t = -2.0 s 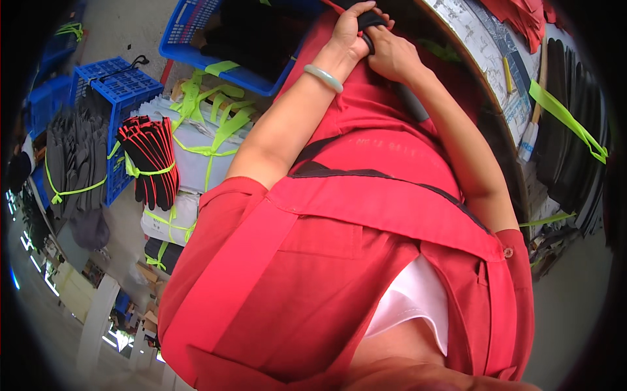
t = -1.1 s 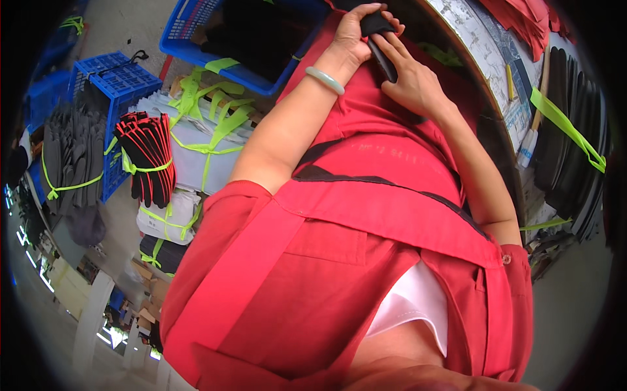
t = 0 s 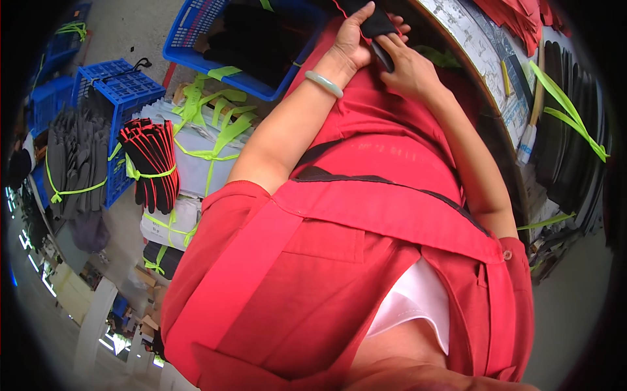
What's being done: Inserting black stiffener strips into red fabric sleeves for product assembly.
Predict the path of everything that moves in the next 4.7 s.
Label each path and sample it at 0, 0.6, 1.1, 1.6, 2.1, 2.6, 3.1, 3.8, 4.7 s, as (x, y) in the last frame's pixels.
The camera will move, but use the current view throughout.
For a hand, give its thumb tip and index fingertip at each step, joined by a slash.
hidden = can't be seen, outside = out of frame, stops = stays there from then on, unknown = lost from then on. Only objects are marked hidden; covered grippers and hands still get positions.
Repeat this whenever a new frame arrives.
black and red fabric sleeve: (366, 14) (362, 9) (361, 14) (359, 11) (360, 6) outside (468, 16) (452, 15) outside
black stiffener strip: (383, 57) (377, 59) (371, 52) hidden hidden hidden hidden hidden hidden
left hand: (370, 3)/(391, 14) (371, 6)/(381, 15) (375, 9)/(380, 15) (374, 14)/(389, 19) (368, 11)/(378, 11) (343, 44)/(352, 36) (438, 96)/(424, 123) (407, 48)/(409, 57) (361, 11)/(365, 10)
right hand: (389, 71)/(376, 42) (390, 65)/(376, 43) (386, 49)/(380, 45) (383, 48)/(369, 34) (379, 44)/(364, 37) (387, 39)/(378, 21) outside outside (394, 39)/(393, 20)

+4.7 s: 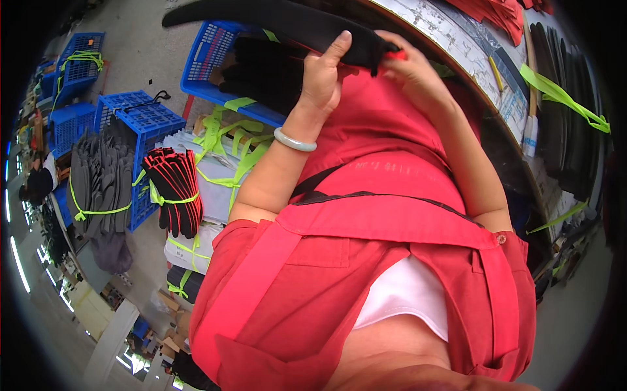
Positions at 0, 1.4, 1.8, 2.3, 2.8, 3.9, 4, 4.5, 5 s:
black and red fabric sleeve: (289, 22) (360, 26) (351, 39) (313, 24) (295, 24) (304, 15) (310, 40) (315, 54) (310, 49)
left hand: (345, 36)/(350, 35) (374, 67)/(374, 83) (360, 58)/(370, 66) (334, 40)/(342, 44) (348, 49)/(355, 47) (360, 64)/(361, 54) (318, 35)/(327, 31) (255, 6)/(262, 7) outside
right hand: (379, 57)/(377, 40) (379, 52)/(382, 50) (376, 60)/(381, 64) (371, 84)/(372, 73) (385, 70)/(373, 62) (366, 62)/(378, 66) (365, 81)/(376, 88) (374, 105)/(387, 108) (366, 99)/(374, 98)

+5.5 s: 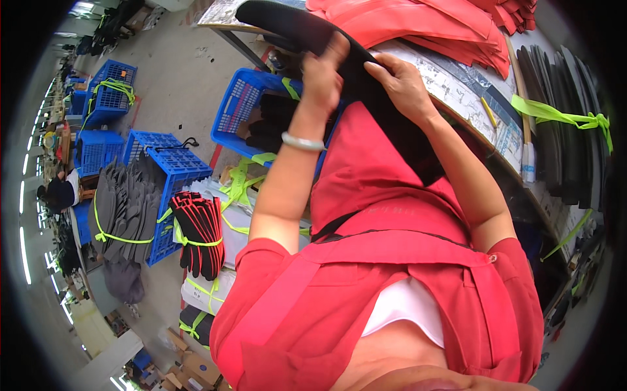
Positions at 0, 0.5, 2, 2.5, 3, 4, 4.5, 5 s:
black and red fabric sleeve: (361, 76) (382, 101) (348, 171) (343, 191) (339, 196) (346, 190) (312, 114) (308, 99)
left hand: (340, 37)/(339, 33) (352, 75)/(351, 71) (394, 122)/(391, 120) (397, 139)/(394, 144) (398, 147)/(393, 148) (404, 157)/(400, 153) (366, 121)/(366, 112) (381, 130)/(376, 118)
right hand: (369, 64)/(368, 63) (386, 84)/(390, 88) (382, 80)/(388, 78) (381, 109)/(388, 112) (377, 111)/(382, 123) (394, 130)/(392, 128) (400, 121)/(397, 120) (391, 114)/(392, 125)

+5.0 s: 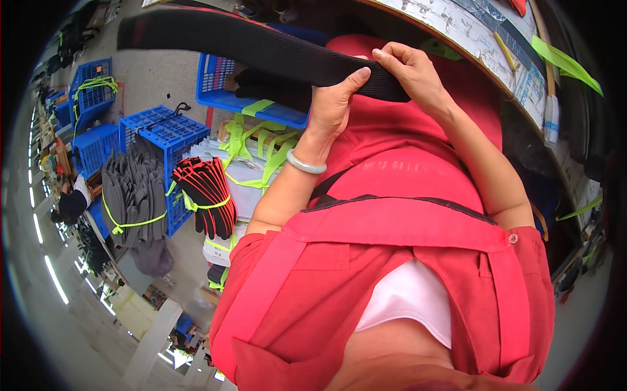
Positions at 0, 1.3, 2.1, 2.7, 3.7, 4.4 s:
black and red fabric sleeve: (269, 51) (314, 55) (360, 79) (366, 83) (365, 26) (256, 46)
left hand: (367, 73)/(360, 59) (346, 62)/(348, 58) (351, 75)/(347, 65) (364, 82)/(361, 66) (338, 92)/(340, 89) (326, 71)/(328, 69)
right hand: (378, 52)/(382, 65) (371, 72)/(373, 64) (357, 63)/(361, 67) (340, 61)/(346, 59) (319, 73)/(316, 64) (336, 91)/(343, 92)

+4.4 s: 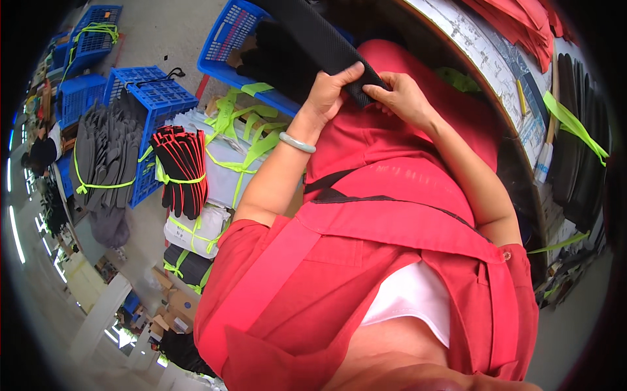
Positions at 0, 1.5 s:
black and red fabric sleeve: (299, 22) (308, 36)
left hand: (360, 67)/(361, 67) (365, 44)/(382, 47)
right hand: (364, 89)/(368, 92) (386, 64)/(382, 60)

